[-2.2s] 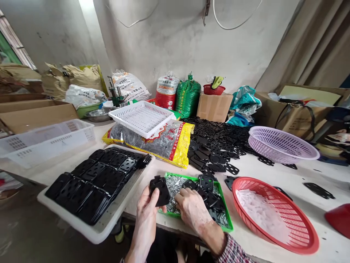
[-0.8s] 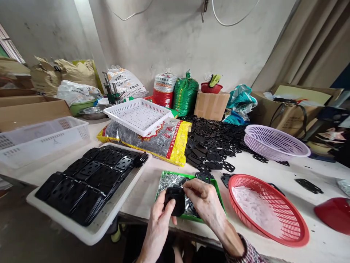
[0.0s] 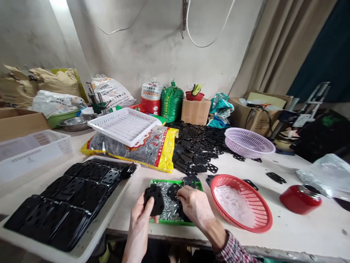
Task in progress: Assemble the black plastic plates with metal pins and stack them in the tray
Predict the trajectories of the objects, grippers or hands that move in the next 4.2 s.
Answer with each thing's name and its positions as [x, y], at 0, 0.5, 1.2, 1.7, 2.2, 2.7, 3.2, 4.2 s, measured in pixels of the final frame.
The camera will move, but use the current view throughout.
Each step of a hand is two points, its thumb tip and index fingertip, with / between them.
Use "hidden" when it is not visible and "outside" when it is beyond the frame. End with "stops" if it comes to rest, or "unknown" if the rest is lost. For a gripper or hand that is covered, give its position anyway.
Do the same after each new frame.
black plastic plate assembly: [154, 199] [162, 198] [181, 199] [183, 201] [181, 201] [187, 213] [181, 203] [157, 194]
left hand: [156, 196]/[158, 193] [163, 192]/[161, 189] [180, 192]/[180, 186] [183, 195]/[182, 188] [179, 195]/[174, 189] [186, 204]/[189, 201] [180, 195]/[183, 196] [157, 188]/[159, 186]
right hand: [182, 194]/[177, 201] [229, 195]/[226, 197] [204, 184]/[204, 186] [189, 183]/[189, 187] [193, 187]/[187, 191] [190, 196]/[184, 199] [186, 197]/[181, 190] [168, 207]/[166, 214]

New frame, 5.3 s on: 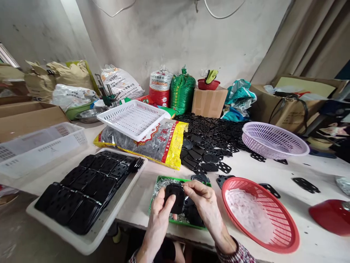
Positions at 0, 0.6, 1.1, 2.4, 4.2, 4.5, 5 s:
black plastic plate assembly: [174, 198] [173, 199] [178, 201] [181, 203] [181, 205] [175, 208] [159, 198]
left hand: [175, 193]/[174, 186] [174, 194]/[171, 186] [179, 196]/[179, 187] [181, 196]/[179, 189] [170, 198]/[176, 190] [166, 218]/[174, 191] [165, 199]/[158, 182]
right hand: [183, 185]/[181, 190] [188, 189]/[179, 189] [186, 187]/[186, 187] [194, 189]/[185, 185] [189, 194]/[181, 185] [182, 200]/[172, 190] [173, 206]/[167, 210]

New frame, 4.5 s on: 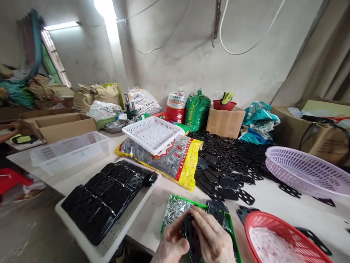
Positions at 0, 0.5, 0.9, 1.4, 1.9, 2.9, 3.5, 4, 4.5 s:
black plastic plate assembly: [191, 234] [174, 218] [176, 220] [185, 221] [196, 225] [192, 224] [193, 227] [194, 227] [195, 219]
left hand: [183, 244]/[190, 214] [180, 221]/[173, 201] [182, 222]/[174, 203] [190, 226]/[183, 204] [201, 229]/[195, 211] [191, 221]/[188, 204] [188, 216]/[188, 204] [187, 216]/[186, 200] [192, 225]/[186, 205]
right hand: [199, 226]/[188, 212] [186, 233]/[179, 236] [189, 218]/[188, 225] [196, 220]/[196, 210] [204, 216]/[202, 216] [201, 215]/[199, 216] [200, 223]/[199, 213] [199, 223]/[199, 211] [205, 218]/[205, 208]

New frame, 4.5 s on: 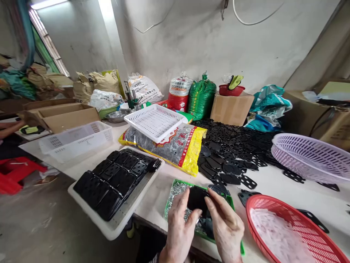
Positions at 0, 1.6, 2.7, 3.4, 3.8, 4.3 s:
black plastic plate assembly: [197, 200] [151, 165] [153, 166] [158, 161] stops
left hand: [195, 206]/[189, 188] [147, 176]/[147, 170] [150, 170]/[153, 167] [159, 160]/[158, 155] [160, 163]/[158, 159] [159, 163]/[158, 159]
right hand: [207, 199]/[207, 191] [159, 156]/[159, 153] [152, 158]/[155, 156] [157, 165]/[158, 162] [158, 165]/[157, 159] [157, 165]/[158, 159]

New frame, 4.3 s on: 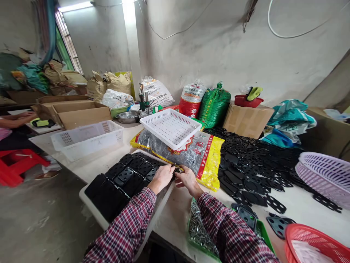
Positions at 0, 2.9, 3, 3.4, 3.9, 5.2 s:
black plastic plate assembly: [176, 169] [170, 174] [170, 173] [172, 173] stops
left hand: [176, 171]/[174, 167] [167, 185]/[171, 175] [165, 184]/[168, 176] [164, 173]/[167, 165] [174, 174]/[171, 168] [227, 234]/[230, 224]
right hand: [175, 174]/[175, 166] [178, 170]/[176, 166] [176, 174]/[175, 166] [177, 179]/[172, 166] [182, 180]/[177, 166] [252, 218]/[247, 213]

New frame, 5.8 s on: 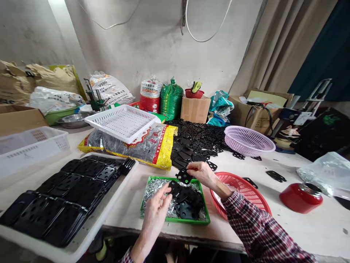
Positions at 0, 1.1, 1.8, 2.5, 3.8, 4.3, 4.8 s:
black perforated plate: [184, 176] [165, 193] [166, 191] [175, 200] [174, 191] [181, 197] [181, 201]
flat black plastic plate: hidden [194, 160] [188, 160] [175, 190] [173, 188] [179, 194] [178, 197]
left hand: [172, 194]/[170, 184] [161, 190]/[163, 189] [163, 184]/[160, 186] [173, 194]/[172, 193] [174, 200]/[171, 196] [176, 196]/[171, 187] [178, 197]/[175, 187]
right hand: [187, 173]/[184, 176] [193, 157]/[194, 154] [193, 158]/[189, 159] [180, 198]/[180, 181] [181, 209]/[171, 195] unknown

